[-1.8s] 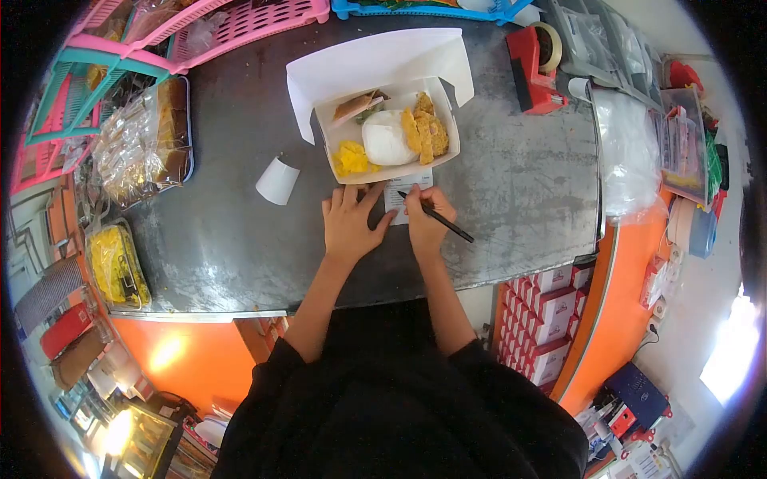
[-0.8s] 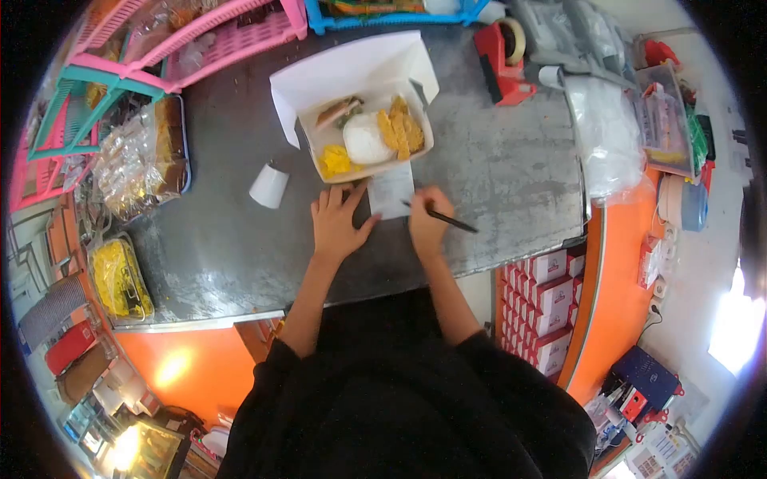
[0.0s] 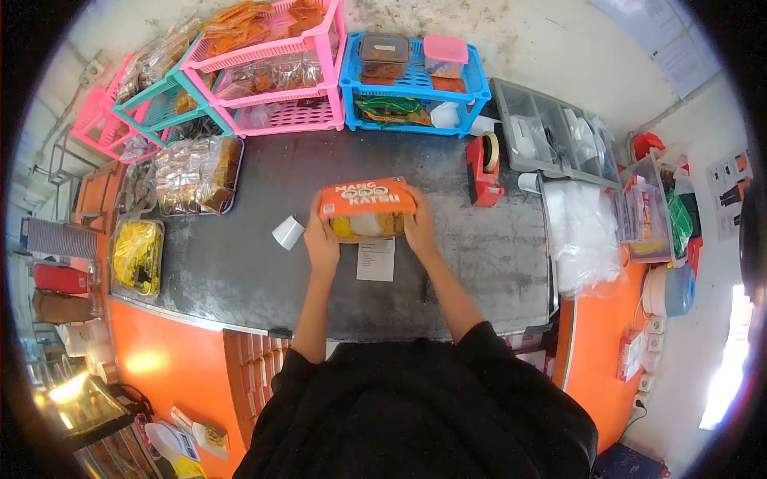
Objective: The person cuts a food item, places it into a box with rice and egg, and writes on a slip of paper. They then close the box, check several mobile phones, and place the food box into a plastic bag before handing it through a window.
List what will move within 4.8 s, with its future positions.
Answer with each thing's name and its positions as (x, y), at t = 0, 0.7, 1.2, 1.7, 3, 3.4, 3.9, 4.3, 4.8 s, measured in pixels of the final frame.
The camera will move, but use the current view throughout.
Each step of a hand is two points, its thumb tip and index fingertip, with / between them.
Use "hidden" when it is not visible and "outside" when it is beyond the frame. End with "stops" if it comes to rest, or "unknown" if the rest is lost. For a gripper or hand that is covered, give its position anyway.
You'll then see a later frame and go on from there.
orange Mang Katsu food box: (367, 208) (366, 211) (375, 209) (377, 207) (375, 206) (375, 206) (375, 206) (383, 206) (375, 209)
white order slip: (376, 259) (376, 259) (376, 259) (376, 259) (373, 248) (357, 213) (356, 212) (357, 209) (359, 218)
left hand: (325, 214)/(321, 192) (338, 232)/(334, 206) (368, 242)/(374, 228) (379, 232)/(374, 227) (372, 250)/(371, 245) (359, 223)/(356, 203) (360, 217)/(356, 198) (356, 222)/(354, 199) (254, 394)/(245, 397)
right hand: (410, 204)/(406, 188) (395, 237)/(391, 207) (461, 201)/(463, 192) (491, 202)/(490, 202) (413, 268)/(415, 254) (491, 188)/(488, 190) (408, 182)/(413, 183) (369, 190)/(383, 186) (226, 350)/(228, 348)

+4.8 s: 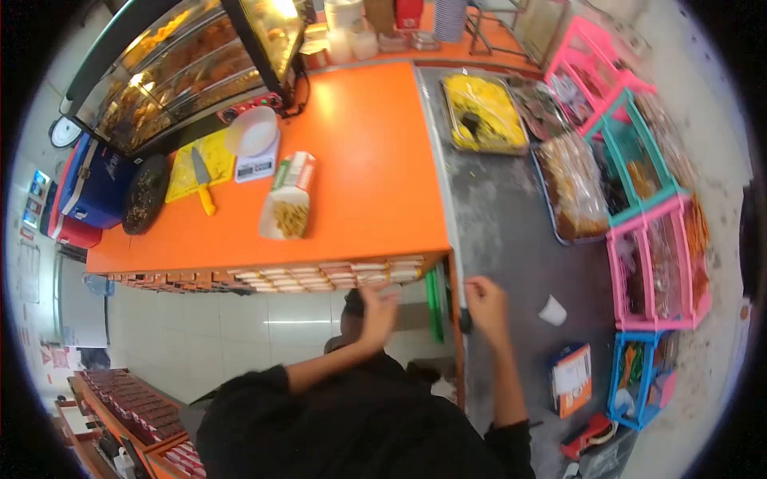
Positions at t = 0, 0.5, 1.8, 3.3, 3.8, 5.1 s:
small white snack box with yellow lettering: (288, 206) (302, 172) (307, 194) (521, 410) (521, 410) (576, 436)
left hand: (396, 301)/(378, 281) (284, 208)/(259, 186) (302, 194)/(303, 186) (532, 398)/(524, 389) (524, 401)/(521, 392) (555, 422)/(559, 413)
right hand: (470, 285)/(467, 282) (333, 183)/(335, 186) (330, 204)/(343, 200) (516, 404)/(519, 399) (509, 402)/(524, 388) (574, 440)/(571, 440)

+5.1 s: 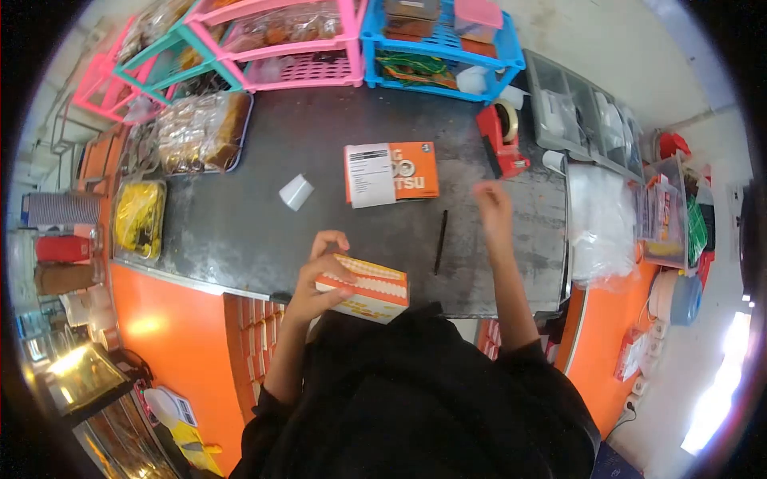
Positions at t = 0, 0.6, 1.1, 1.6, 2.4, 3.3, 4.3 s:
small white snack box with yellow lettering: (364, 289) (260, 235) (242, 197) stops
left hand: (352, 292)/(347, 277) (224, 223)/(232, 218) (375, 340)/(377, 320) outside outside outside outside
right hand: (473, 188)/(473, 192) (334, 252)/(346, 243) (400, 405)/(402, 399) outside outside outside outside

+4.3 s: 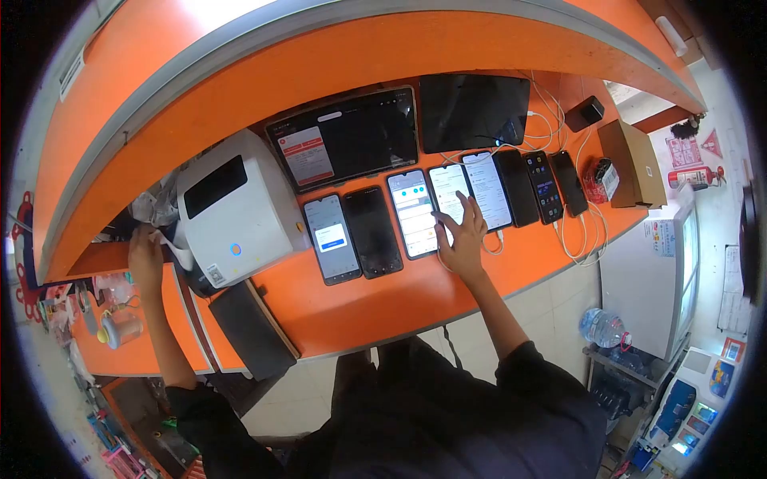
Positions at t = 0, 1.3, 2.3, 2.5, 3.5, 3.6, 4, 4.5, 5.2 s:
clear plastic bag: hidden hidden hidden hidden (79, 365) (79, 365) (55, 380) (93, 431) (100, 424)
left hand: (154, 234)/(151, 226) (178, 236)/(168, 211) outside outside (90, 401)/(89, 399) (86, 396)/(86, 394) (74, 399)/(72, 400) (93, 437)/(92, 427) (104, 437)/(105, 433)
right hand: (439, 228)/(437, 217) (420, 301)/(412, 288) (217, 478)/(215, 478) (187, 457)/(187, 457) (81, 370)/(81, 370) (82, 369)/(82, 368) unknown

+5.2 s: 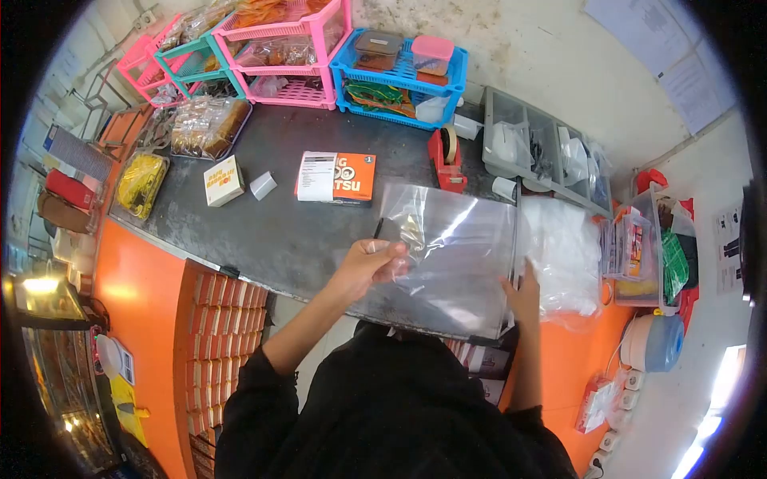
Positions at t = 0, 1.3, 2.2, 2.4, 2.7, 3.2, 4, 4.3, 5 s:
clear plastic bag: (446, 257) (517, 293) (459, 277) (447, 276) (453, 280) (464, 255) (507, 256) (489, 265) (443, 286)
left hand: (398, 247)/(407, 256) (389, 301)/(383, 293) (426, 290)/(421, 275) (396, 263)/(390, 254) (420, 288)/(434, 248) (433, 278)/(446, 258) (470, 276)/(470, 255) unknown
right hand: (508, 277)/(517, 260) (612, 287)/(612, 300) (438, 311)/(445, 285) (449, 291)/(464, 270) (471, 307)/(480, 269) (584, 143)/(588, 138) (595, 180)/(599, 173) unknown

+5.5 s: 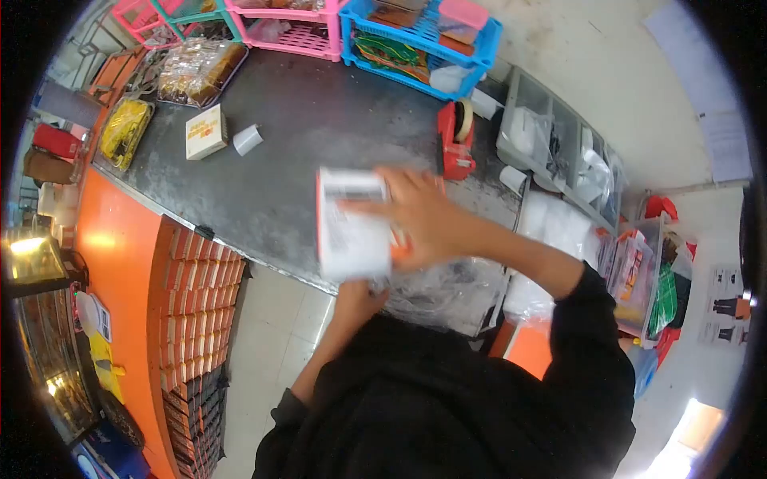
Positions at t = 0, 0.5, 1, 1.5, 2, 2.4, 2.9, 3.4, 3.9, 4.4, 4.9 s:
orange Mang Katsu food box: (378, 223) (413, 284) (421, 288) (425, 281) (422, 283) (420, 279) (433, 285) (448, 290) (438, 222) (444, 268) (444, 268)
white order slip: (355, 223) (399, 282) (401, 288) (408, 277) (401, 271) (409, 267) (419, 262) (429, 258) stops
clear plastic bag: (441, 293) (422, 283) (438, 308) (422, 308) (449, 291) (429, 269) (423, 324) (453, 287) (438, 207) (465, 299) (462, 287)
left hand: (381, 291)/(374, 255) (370, 313)/(365, 273) (357, 352)/(375, 335) (403, 311)/(411, 267) (406, 281)/(406, 265) (404, 282)/(393, 258) (424, 317)/(431, 271) (435, 312)/(456, 294) (449, 225)/(444, 214) (458, 276)/(467, 270) (443, 281)/(449, 265)
right hand: (393, 254)/(348, 208) (413, 310)/(405, 274) (417, 308)/(403, 279) (421, 325)/(406, 305) (557, 347)/(571, 325) (412, 298)/(425, 276) (399, 322)/(393, 310) (429, 292)/(414, 239) (445, 267)/(478, 238) (492, 184)/(489, 170) (530, 131)/(532, 133)

